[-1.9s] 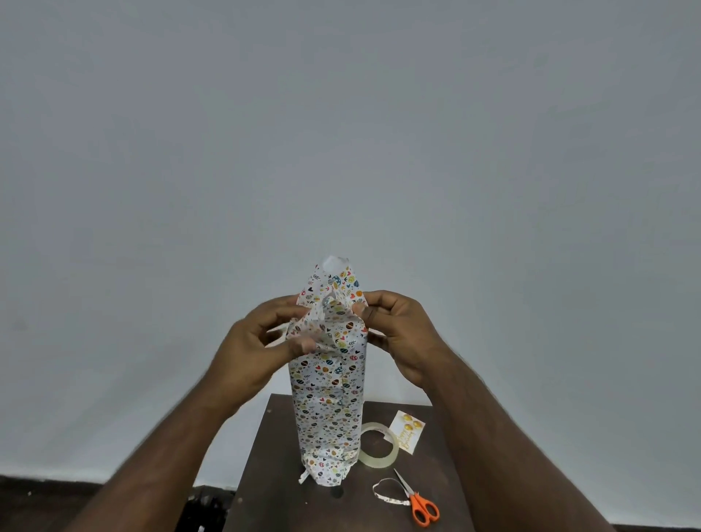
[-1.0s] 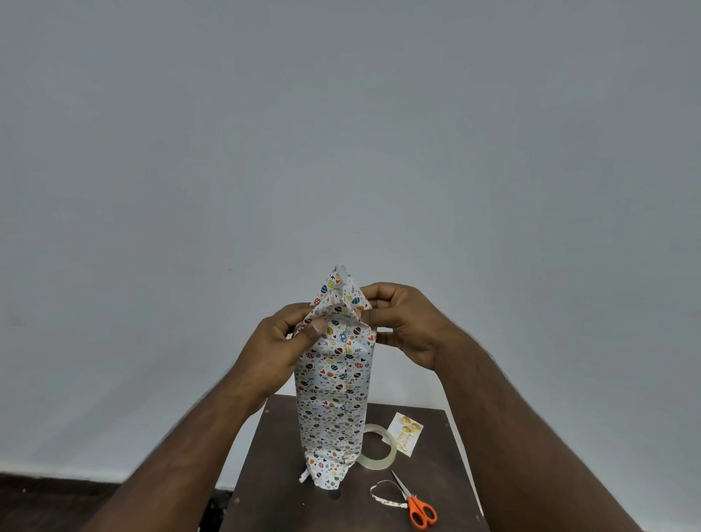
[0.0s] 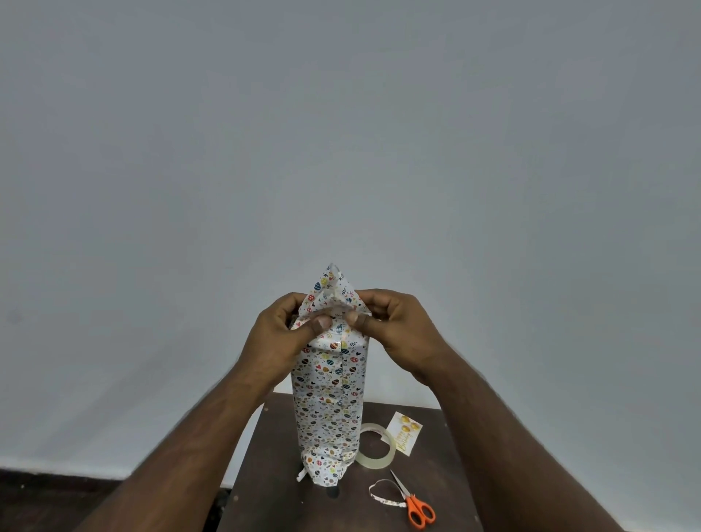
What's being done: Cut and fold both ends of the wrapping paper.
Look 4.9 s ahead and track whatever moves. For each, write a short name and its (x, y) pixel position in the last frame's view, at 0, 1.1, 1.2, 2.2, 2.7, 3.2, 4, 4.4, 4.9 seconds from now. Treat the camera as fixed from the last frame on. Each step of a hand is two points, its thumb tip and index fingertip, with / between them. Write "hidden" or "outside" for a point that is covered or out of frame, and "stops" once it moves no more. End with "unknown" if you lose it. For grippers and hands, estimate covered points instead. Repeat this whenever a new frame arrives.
gift box in patterned wrapping paper: (329, 386) (328, 390) (328, 390) (329, 389) (331, 390) (329, 398) (331, 399) (330, 403) (328, 389)
left hand: (328, 319)/(325, 305) (310, 325)/(317, 314) (310, 323)/(317, 313) (325, 311)/(329, 305) (336, 354)/(328, 314) (325, 348)/(331, 316) (328, 349)/(334, 316) (318, 344)/(329, 316) (321, 323)/(326, 309)
right hand: (349, 316)/(342, 298) (349, 328)/(338, 305) (348, 326)/(338, 296) (340, 312)/(330, 292) (349, 320)/(331, 295) (359, 352)/(333, 338) (361, 344)/(343, 329) (355, 346)/(341, 336) (354, 330)/(346, 327)

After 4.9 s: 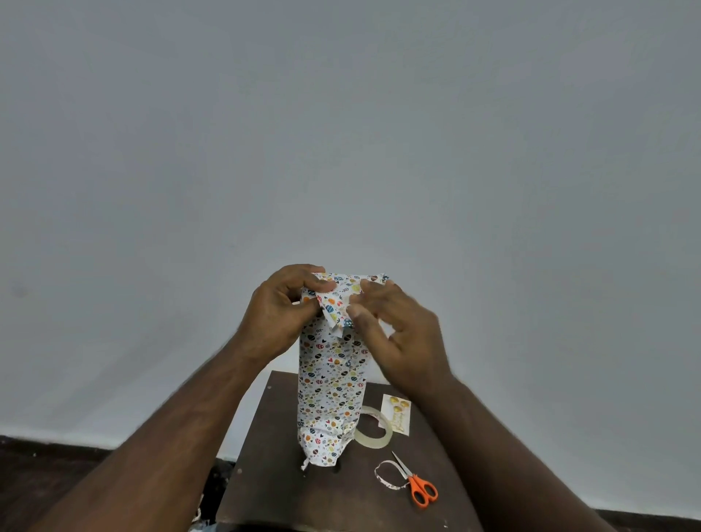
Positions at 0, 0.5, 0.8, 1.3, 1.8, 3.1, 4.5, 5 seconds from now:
gift box in patterned wrapping paper: (332, 367) (338, 345) (338, 347) (340, 347) (335, 346) (329, 321) (323, 287) (323, 307)
roll of clear tape: (371, 427) (371, 427) (371, 427) (371, 427) (371, 427) hidden hidden (377, 379)
left hand: (325, 302)/(331, 287) (325, 283)/(331, 267) (332, 284)/(337, 266) (340, 286)/(336, 258) (344, 301)/(328, 263) (325, 261)/(308, 236) (305, 227)/(277, 211) (318, 246)/(291, 227)
right hand: (360, 309)/(352, 306) (353, 282)/(365, 247) (347, 298)/(364, 251) (349, 296)/(369, 255) (351, 297)/(369, 253) (358, 411)/(357, 414) (386, 401)/(385, 408) (386, 353)/(384, 360)

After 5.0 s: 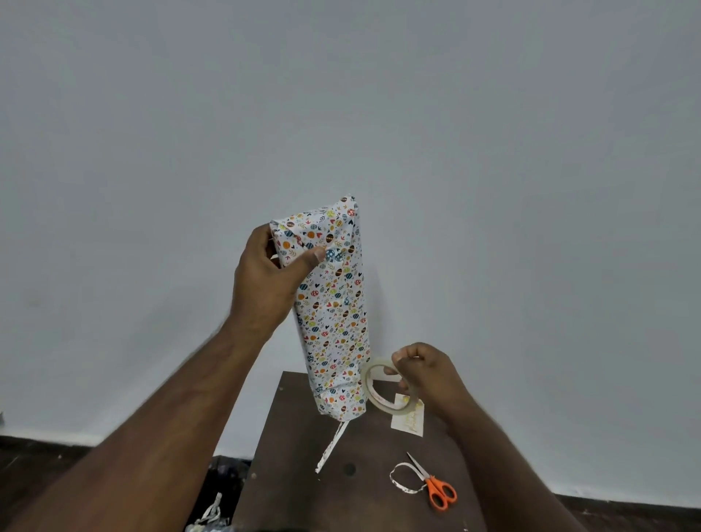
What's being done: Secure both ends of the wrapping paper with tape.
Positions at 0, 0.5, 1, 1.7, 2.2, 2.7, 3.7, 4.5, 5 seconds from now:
gift box in patterned wrapping paper: (329, 313) (327, 331) (377, 414) (375, 431) stops
roll of clear tape: (389, 385) (413, 348) (378, 387) (360, 419) (382, 417) (375, 416) (350, 410) (332, 421) (324, 422)
left hand: (321, 248)/(292, 228) (270, 282)/(236, 286) (311, 405)/(295, 417) (307, 419)/(284, 436) (300, 432)/(318, 396) (303, 440)/(325, 409) (343, 428)/(349, 410) (328, 393)/(337, 383) (300, 410)/(312, 389)
right hand: (397, 355)/(396, 362) (421, 349)/(420, 348) (378, 406)/(368, 403) (356, 434)/(348, 434) (376, 429)/(368, 428) (370, 425)/(363, 421) (363, 394)/(359, 391) (343, 386)/(344, 387) (337, 384)/(333, 382)

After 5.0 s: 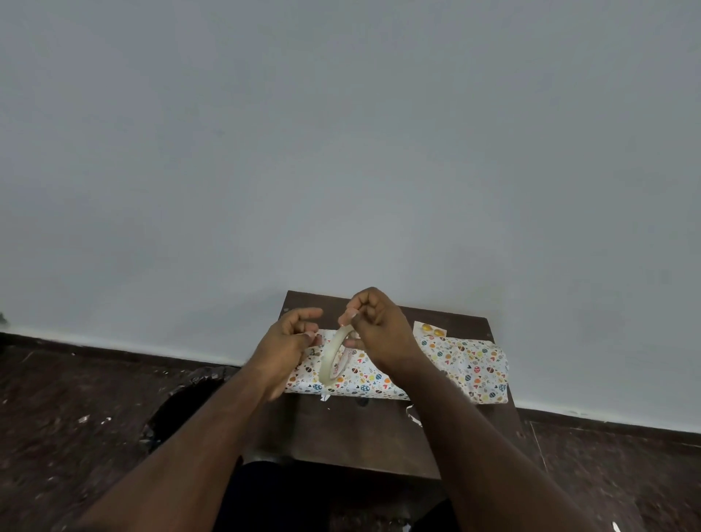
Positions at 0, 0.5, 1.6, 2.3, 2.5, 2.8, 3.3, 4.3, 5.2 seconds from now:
roll of clear tape: (336, 354) (298, 345) (306, 352) (308, 357) (312, 359) (313, 359) (315, 360) (317, 366) (315, 367)
orange-handled scissors: hidden hidden hidden hidden hidden hidden hidden (446, 421) (361, 341)
left hand: (309, 338)/(322, 316) (293, 318)/(306, 318) (318, 320)/(318, 303) (325, 324)/(329, 307) (329, 325)/(330, 317) (329, 327)/(332, 324) (319, 325)/(327, 326) (329, 334)/(338, 329) (327, 335)/(333, 332)
right hand: (354, 314)/(349, 313) (310, 304)/(308, 303) (314, 310)/(312, 309) (328, 312)/(322, 314) (334, 307)/(327, 311) (337, 308)/(328, 309) (378, 356)/(375, 349) (463, 437)/(448, 430) (375, 360)/(358, 330)

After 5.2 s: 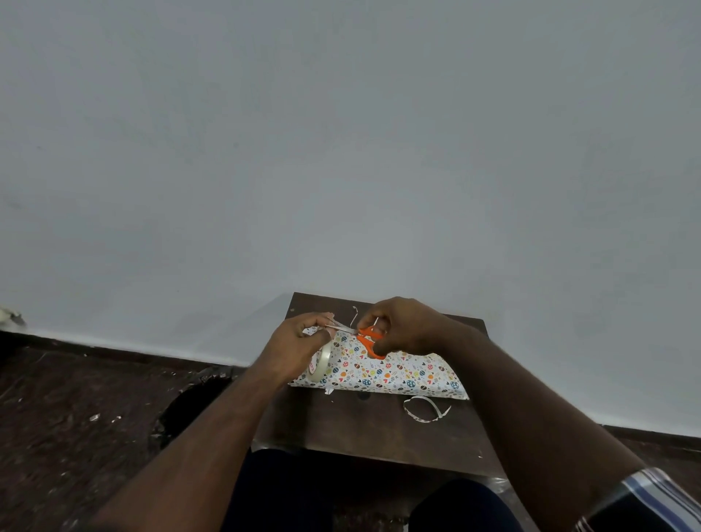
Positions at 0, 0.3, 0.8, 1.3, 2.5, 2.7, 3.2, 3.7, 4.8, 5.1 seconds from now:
orange-handled scissors: (363, 337) (366, 331) (364, 330) (366, 330) (382, 365) stops
right hand: (375, 353)/(360, 326) (378, 345)/(363, 318) (374, 343)/(360, 317) (377, 342)/(363, 321) (351, 336)/(357, 341) (355, 338)/(353, 341) (380, 315)/(380, 318) (387, 328)/(396, 325) (387, 317)/(389, 314) (394, 306)/(387, 313)

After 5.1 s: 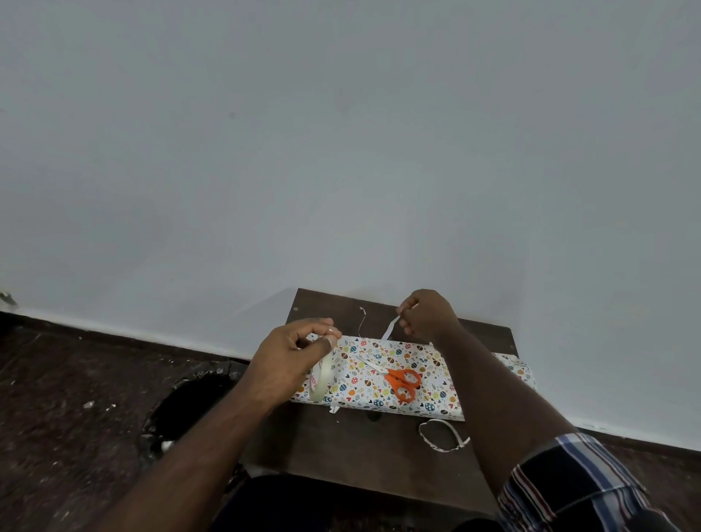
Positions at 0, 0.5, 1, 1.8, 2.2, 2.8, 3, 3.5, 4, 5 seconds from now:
right hand: (412, 311)/(404, 319) (411, 312)/(402, 315) (416, 314)/(405, 313) (418, 327)/(409, 330) (417, 329)/(416, 337) (414, 328)/(415, 328) (414, 325)/(408, 322) (409, 312)/(416, 319) (405, 326)/(410, 324) (334, 336)/(328, 328)

